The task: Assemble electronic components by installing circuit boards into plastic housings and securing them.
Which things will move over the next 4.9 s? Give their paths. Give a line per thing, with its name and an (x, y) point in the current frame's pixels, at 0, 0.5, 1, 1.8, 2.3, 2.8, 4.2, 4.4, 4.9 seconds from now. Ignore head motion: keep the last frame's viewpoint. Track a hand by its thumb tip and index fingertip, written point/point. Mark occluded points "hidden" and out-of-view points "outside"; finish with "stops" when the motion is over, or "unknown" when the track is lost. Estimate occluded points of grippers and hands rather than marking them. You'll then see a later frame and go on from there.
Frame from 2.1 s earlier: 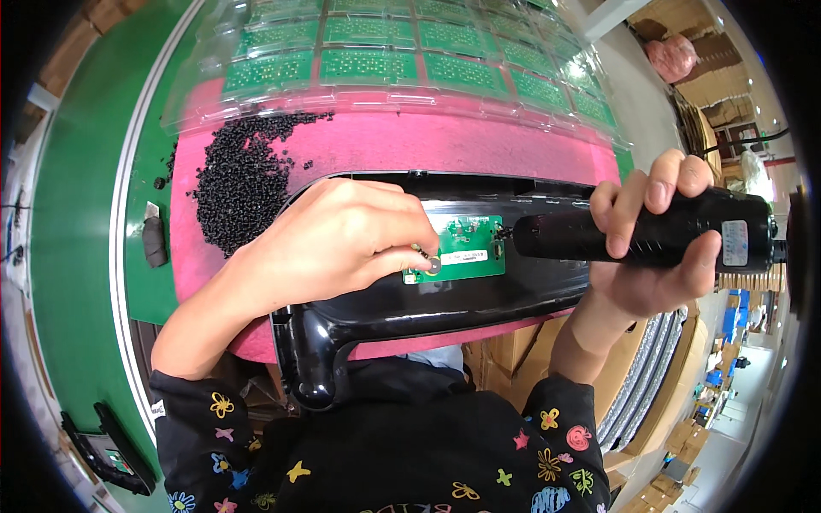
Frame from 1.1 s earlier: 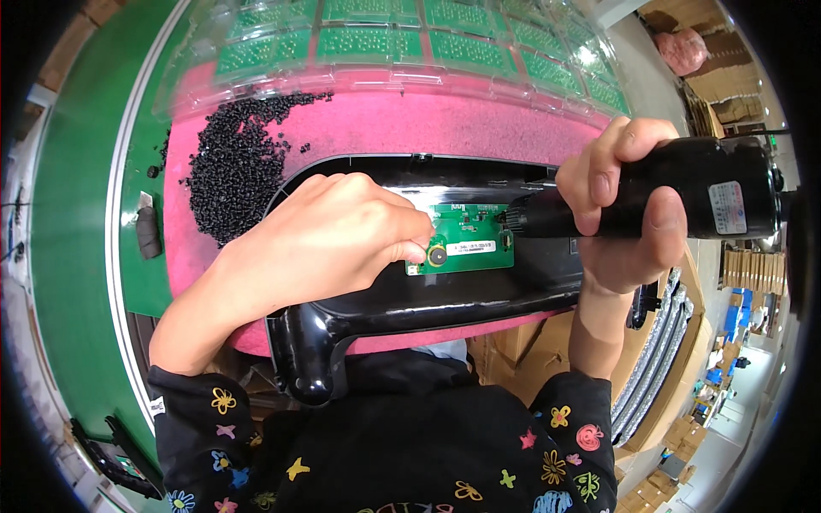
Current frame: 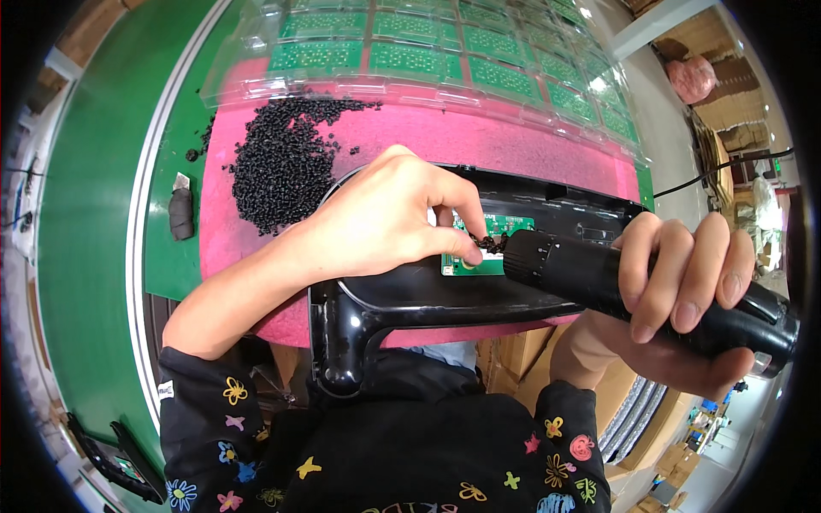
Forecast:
black electric screwdriver: (641, 287) (636, 236) (625, 201) (640, 237) (640, 262) (611, 278) (651, 301) (663, 287) (653, 274)
left hand: (467, 247)/(473, 232) (448, 169)/(453, 159) (457, 179)/(458, 167) (462, 229)/(457, 213) (464, 236)/(470, 219) (470, 224)/(461, 206) (465, 284)/(485, 225) (476, 276)/(490, 186) (443, 194)/(463, 166)
right hand: (731, 393)/(730, 295) (718, 259)/(653, 179) (635, 215)/(566, 151) (745, 276)/(692, 197) (735, 314)/(690, 233) (655, 360)/(619, 253) (728, 394)/(722, 292) (724, 349)/(702, 263) (710, 310)/(677, 233)

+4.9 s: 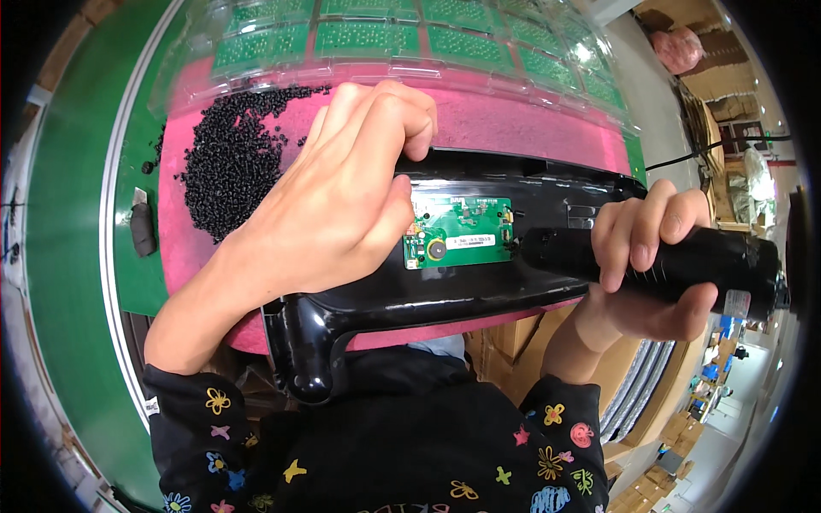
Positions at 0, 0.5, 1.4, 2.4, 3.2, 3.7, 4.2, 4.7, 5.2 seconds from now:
black electric screwdriver: (648, 260) (647, 257) (623, 182) (572, 112) stops
black plastic housing: (452, 264) (452, 263) (457, 249) (55, 188) (46, 265) (48, 306) stops
green circuit board: (458, 232) (458, 232) (460, 228) (42, 180) (42, 267) (50, 310) stops
black plastic housing: hidden hidden hidden (652, 279) (672, 317) (683, 265) (475, 237) (464, 241) (447, 243)
left hand: (393, 184)/(409, 150) (399, 186)/(419, 161) (386, 170)/(376, 144) (53, 284)/(60, 274) unknown
right hand: (715, 317)/(676, 220) (696, 350)/(655, 225) (683, 136)/(659, 131) (659, 297)/(670, 289) (688, 343)/(682, 343) (741, 346)/(739, 331) (569, 287)/(577, 259) outside outside

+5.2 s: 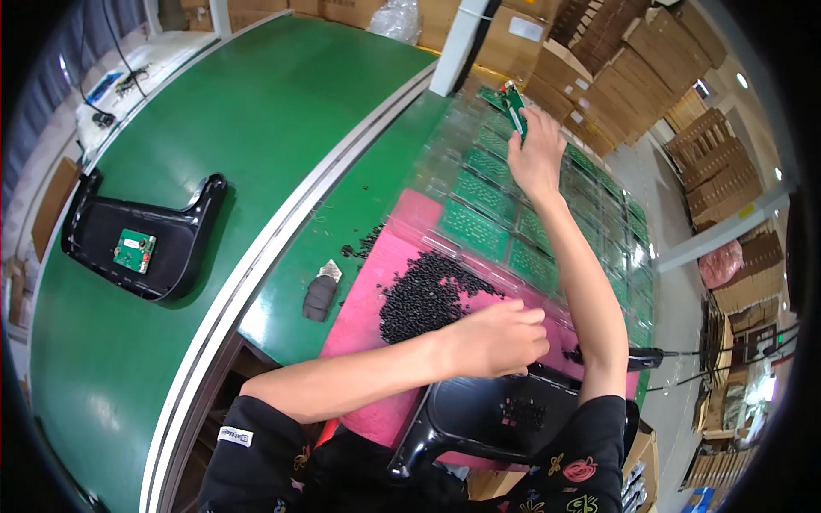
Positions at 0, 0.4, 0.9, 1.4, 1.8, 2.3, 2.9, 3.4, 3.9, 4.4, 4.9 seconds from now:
black electric screwdriver: (629, 358) (629, 358) (629, 358) (629, 358) (629, 358) (629, 358) (629, 358) (629, 358) (629, 358) (602, 338) (614, 324)
black plastic housing: (513, 414) (496, 402) stops
green circuit board: (514, 109) (582, 325) (581, 408) (564, 415) (543, 442) (521, 413) (521, 389) (517, 384) (515, 385) (509, 377) (509, 377)
left hand: (521, 364)/(527, 350) (517, 317)/(569, 284) (518, 393)/(565, 354) (546, 374)/(515, 410) (497, 433)/(497, 411) (461, 423)/(492, 383) (462, 400)/(491, 361) (462, 395)/(490, 357) (466, 399)/(490, 356) (450, 295)/(460, 280) (471, 278)/(471, 269)
right hand: (517, 139)/(524, 116) (591, 320)/(594, 292) (599, 403)/(604, 393) (573, 416)/(565, 426) (532, 474)/(552, 445) (521, 442)/(547, 413) (523, 418)/(548, 389) (519, 417)/(545, 387) (525, 420)/(553, 385) (647, 338)/(655, 332) (644, 315)/(633, 293)

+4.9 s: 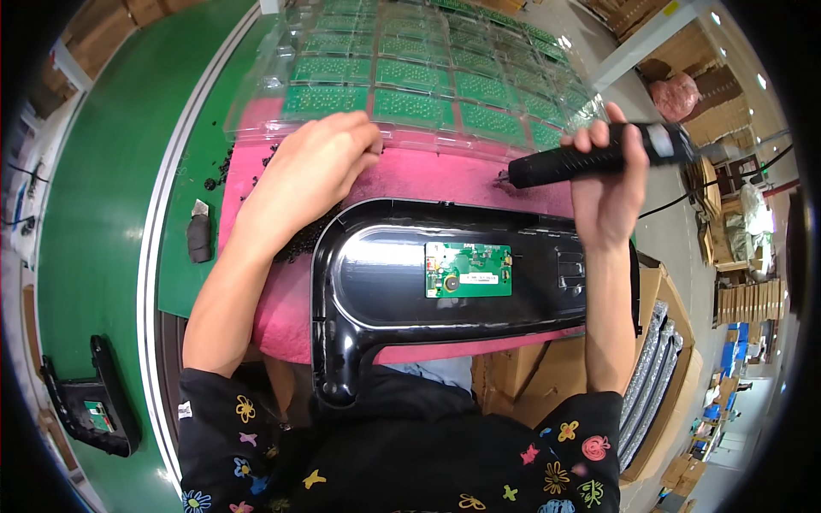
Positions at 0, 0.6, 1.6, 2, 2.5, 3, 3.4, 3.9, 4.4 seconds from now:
black electric screwdriver: (597, 155) (631, 302) (639, 256) (623, 243) (626, 226) (631, 273) (618, 264) (609, 277) (601, 257)
black plastic housing: (468, 276) (468, 276) (470, 296) (468, 292) (467, 288) (458, 285) stops
left hand: (372, 163)/(368, 152) (450, 258)/(461, 242) (446, 289)/(443, 270) (444, 274)/(437, 262) (432, 269)/(432, 261) (452, 277)/(446, 263) (450, 262)/(452, 243) (457, 269)/(468, 245) (433, 190)/(434, 188)
right hand: (636, 132)/(607, 108) (712, 387)/(719, 309) (657, 263)/(643, 213) (634, 236)/(614, 207) (604, 213)/(585, 183) (728, 280)/(714, 239) (728, 283)/(713, 229) (722, 300)/(709, 240) (627, 260)/(608, 204)

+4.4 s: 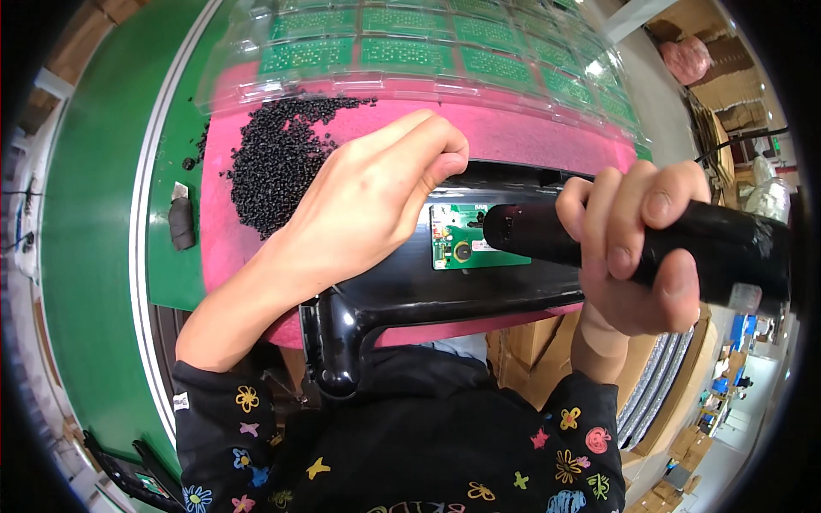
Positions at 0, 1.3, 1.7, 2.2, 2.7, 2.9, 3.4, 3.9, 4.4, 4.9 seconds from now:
black electric screwdriver: (635, 244) (604, 151) (652, 237) (650, 253) (634, 257) (621, 257) (623, 257) (637, 277) (640, 296) (640, 308)
left hand: (442, 158)/(444, 157) (452, 166)/(440, 157) (456, 224)/(453, 204) (457, 225)/(460, 207) (462, 204)/(444, 196) (459, 195)/(430, 193) (462, 206)/(453, 188) (448, 249)/(451, 228) (461, 259)/(468, 239) (466, 290)/(486, 258)
right hand: (683, 283)/(662, 203) (535, 203)/(522, 147) (764, 313)/(743, 232) (754, 358)/(750, 264) (686, 307)/(647, 229) (644, 305)/(608, 226) (556, 378)/(545, 258) (712, 391)/(703, 290) (723, 408)/(733, 325) (722, 410)/(733, 335)

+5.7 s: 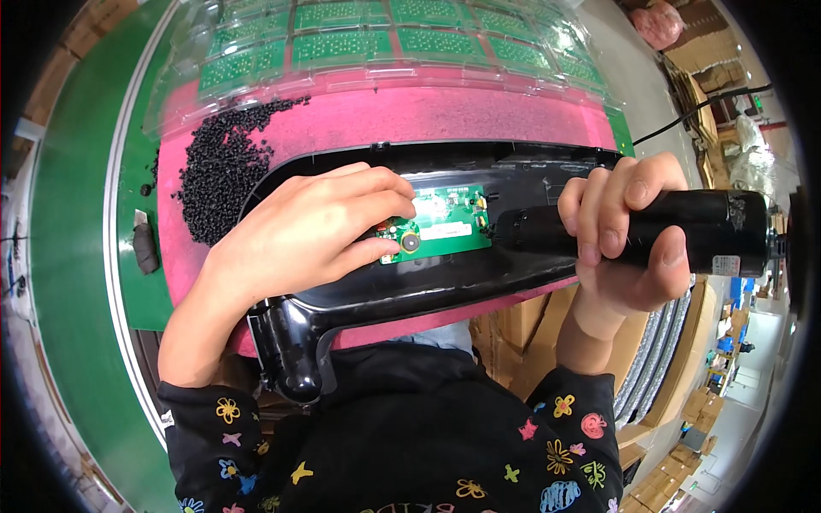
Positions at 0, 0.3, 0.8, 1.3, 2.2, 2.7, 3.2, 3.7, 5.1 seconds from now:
black electric screwdriver: (635, 231) (635, 232) (630, 231) (634, 227) (562, 92) stops
black plastic housing: (436, 250) (433, 252) (431, 250) (430, 250) (493, 234) (55, 247) (62, 255) stops
green circuit board: (439, 223) (437, 223) (435, 222) (431, 221) (443, 255) (23, 233) hidden hidden (52, 381)
left hand: (387, 248)/(400, 210) (390, 250)/(401, 212) (389, 251)/(400, 213) (384, 219)/(409, 178) (326, 207)/(327, 191) (39, 320)/(45, 309) (43, 342)/(42, 334) (43, 328)/(35, 326) (392, 172)/(391, 145)
right hand: (686, 249)/(642, 186) (678, 250)/(633, 183) (651, 268)/(615, 192) (653, 274)/(609, 189) (726, 200)/(736, 183) (611, 271)/(611, 262) (594, 267)/(589, 260) (656, 270)/(664, 265) (497, 253)/(520, 242)

